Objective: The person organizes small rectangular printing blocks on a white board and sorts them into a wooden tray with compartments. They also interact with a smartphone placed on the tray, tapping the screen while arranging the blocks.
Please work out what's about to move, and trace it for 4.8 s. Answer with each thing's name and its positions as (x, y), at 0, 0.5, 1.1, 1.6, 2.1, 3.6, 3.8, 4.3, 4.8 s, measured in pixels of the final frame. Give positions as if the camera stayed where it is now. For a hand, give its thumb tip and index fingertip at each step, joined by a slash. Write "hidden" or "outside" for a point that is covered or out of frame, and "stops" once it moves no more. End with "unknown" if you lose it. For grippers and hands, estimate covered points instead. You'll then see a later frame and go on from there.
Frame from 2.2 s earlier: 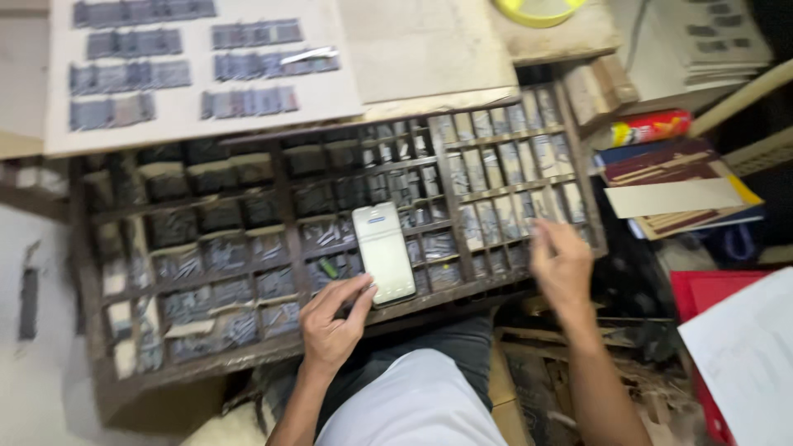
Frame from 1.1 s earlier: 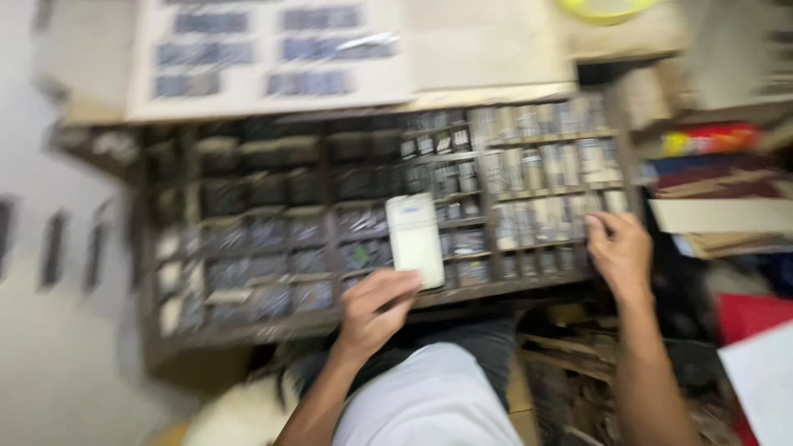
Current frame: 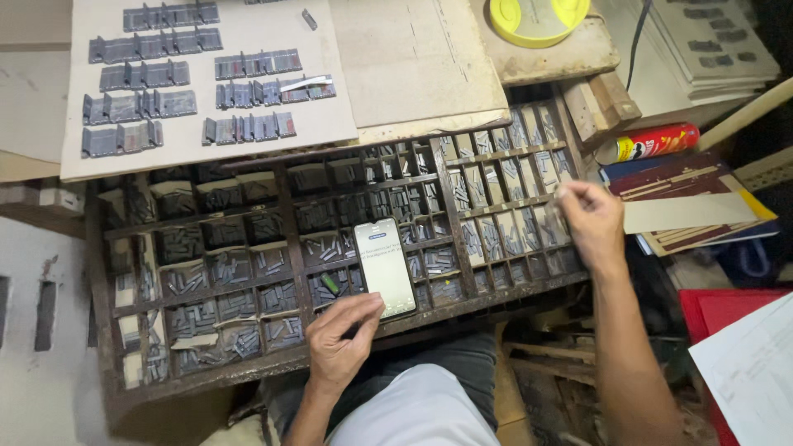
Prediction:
small bunch of metal type pieces: hidden (504, 271) (476, 299) hidden hidden (502, 280) (499, 288) (479, 298) (479, 295)
left hand: (383, 309)/(382, 302) (440, 304)/(447, 292) (466, 304)/(480, 291) (434, 330)/(450, 319) (422, 334)/(429, 324) (428, 326)/(435, 318) (444, 319)/(452, 312) (462, 304)/(477, 286) (462, 328)/(471, 306)
right hand: (562, 191)/(554, 191) (514, 272)/(516, 257) (487, 295)/(483, 295) (515, 256)/(507, 234) (513, 243)/(510, 224) (509, 275)/(511, 265) (508, 288)/(506, 276) (490, 299)/(487, 292) (511, 280)/(503, 276)

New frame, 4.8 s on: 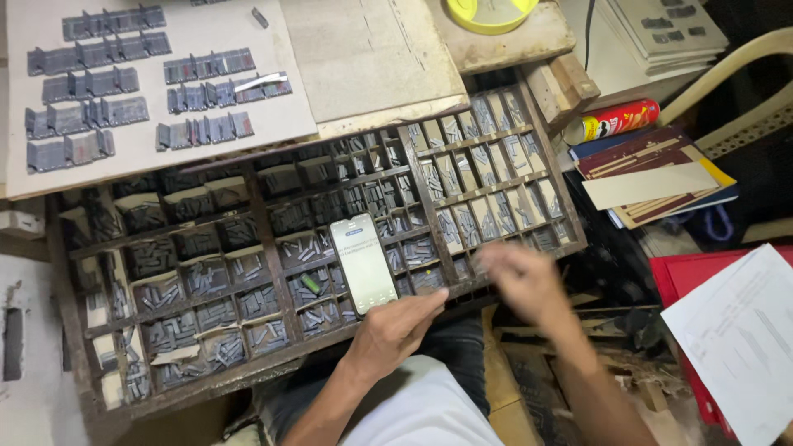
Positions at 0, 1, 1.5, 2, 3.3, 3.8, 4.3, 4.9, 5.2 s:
small bunch of metal type pieces: (453, 282) (455, 278) (432, 295) (432, 300) (418, 311) hidden hidden (323, 31) (323, 32)
left hand: (437, 315)/(443, 292) (415, 312)/(423, 302) (420, 303)/(423, 282) (420, 308)/(420, 287) (416, 312)/(415, 287) (407, 312)/(414, 285) (372, 307)/(375, 275) (274, 315)/(241, 291) (286, 308)/(260, 282)
right hand: (484, 264)/(476, 261) (463, 275)/(462, 264) (445, 293)/(443, 284) (445, 306)/(443, 298) (426, 310)/(426, 299) (421, 313)/(427, 308) (390, 303)/(385, 288) (320, 43)/(330, 33) (325, 45)/(331, 38)

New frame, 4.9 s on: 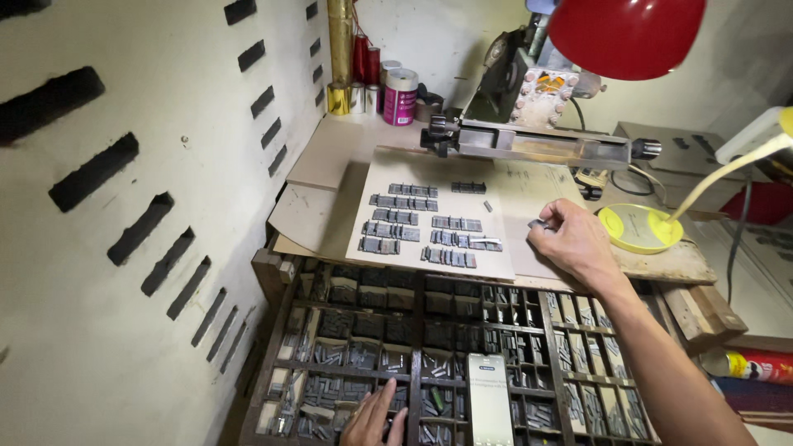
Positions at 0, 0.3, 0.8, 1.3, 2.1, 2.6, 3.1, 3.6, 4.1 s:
small bunch of metal type pieces: (540, 224) (538, 224) (508, 191) (496, 184) (494, 187) (478, 186) (473, 185) (477, 185) (480, 182)
left hand: (406, 412)/(394, 377) (407, 414)/(397, 379) (403, 262)/(407, 240) (441, 195)/(433, 200) (448, 200)/(437, 204) (438, 190)/(430, 194) (436, 185)/(429, 191) stops
right hand: (537, 230)/(542, 225) (538, 231)/(540, 228) (511, 195)/(518, 206) (495, 193)/(500, 190) (501, 194)/(494, 184) (484, 192)/(479, 182) (480, 192)/(475, 185) (473, 186)/(477, 181) (486, 214)/(487, 208)

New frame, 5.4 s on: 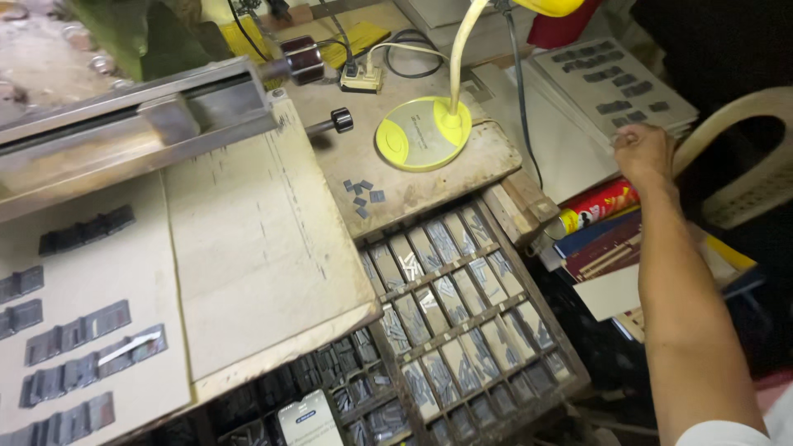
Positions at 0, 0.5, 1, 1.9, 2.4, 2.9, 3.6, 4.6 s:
right hand: (623, 138)/(617, 135) (588, 148)/(584, 139) (548, 273)/(548, 268) outside outside outside outside outside/(379, 441)

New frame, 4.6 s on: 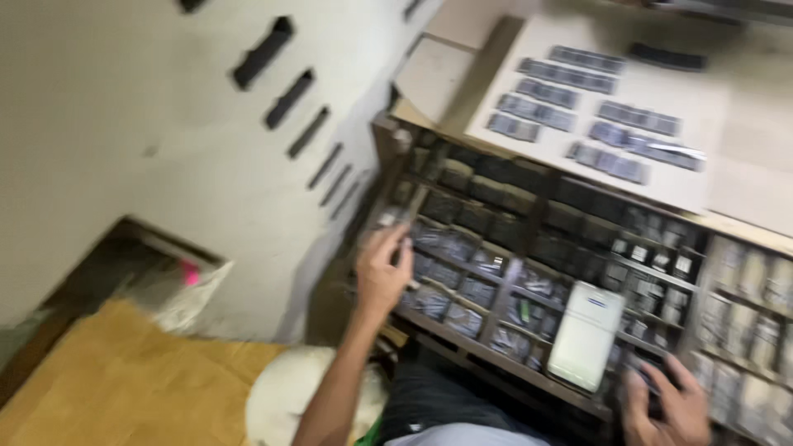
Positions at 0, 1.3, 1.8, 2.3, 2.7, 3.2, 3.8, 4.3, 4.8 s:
few thin metal type pieces: hidden hidden (681, 324) (616, 385) (615, 388) (613, 390) (611, 393) (600, 391) (605, 400)
left hand: (407, 241)/(410, 225) (432, 271)/(439, 261) (508, 320)/(520, 308) (614, 393)/(629, 387) (541, 363)/(570, 351) (533, 333)/(541, 322) (562, 378)/(570, 361) (585, 392)/(594, 372) (595, 400)/(604, 384)
right hand: (639, 375)/(649, 363) (749, 237)/(755, 241) (695, 318)/(691, 323) (621, 390)/(613, 390) (681, 376)/(674, 361) (727, 318)/(738, 305) (622, 394)/(630, 378) (616, 401)/(623, 387) (616, 408)/(624, 392)

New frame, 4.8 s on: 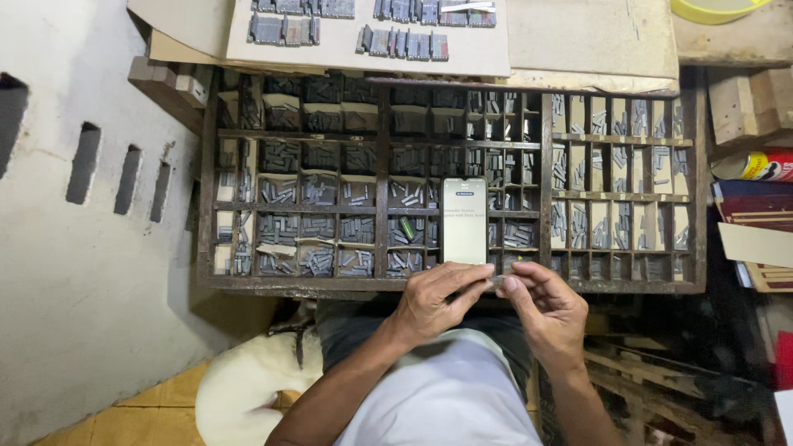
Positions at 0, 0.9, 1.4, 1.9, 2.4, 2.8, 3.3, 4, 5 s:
few thin metal type pieces: (497, 281) (494, 283) (487, 291) (431, 268) (429, 263) (428, 252) (435, 245) (552, 230) (539, 269)
left hand: (488, 287)/(489, 270) (489, 290)/(488, 271) (481, 298)/(483, 283) (428, 271)/(433, 262) (427, 270)/(432, 260) (426, 264)/(430, 248) (434, 256)/(435, 241) (546, 233)/(563, 213) (537, 276)/(552, 255)
right hand: (509, 283)/(512, 266) (513, 286)/(503, 278) (490, 294)/(479, 297) (470, 251)/(464, 236) (558, 207)/(550, 202) (679, 127)/(685, 114) (679, 117)/(667, 122) (568, 228)/(567, 220) (532, 267)/(523, 269)

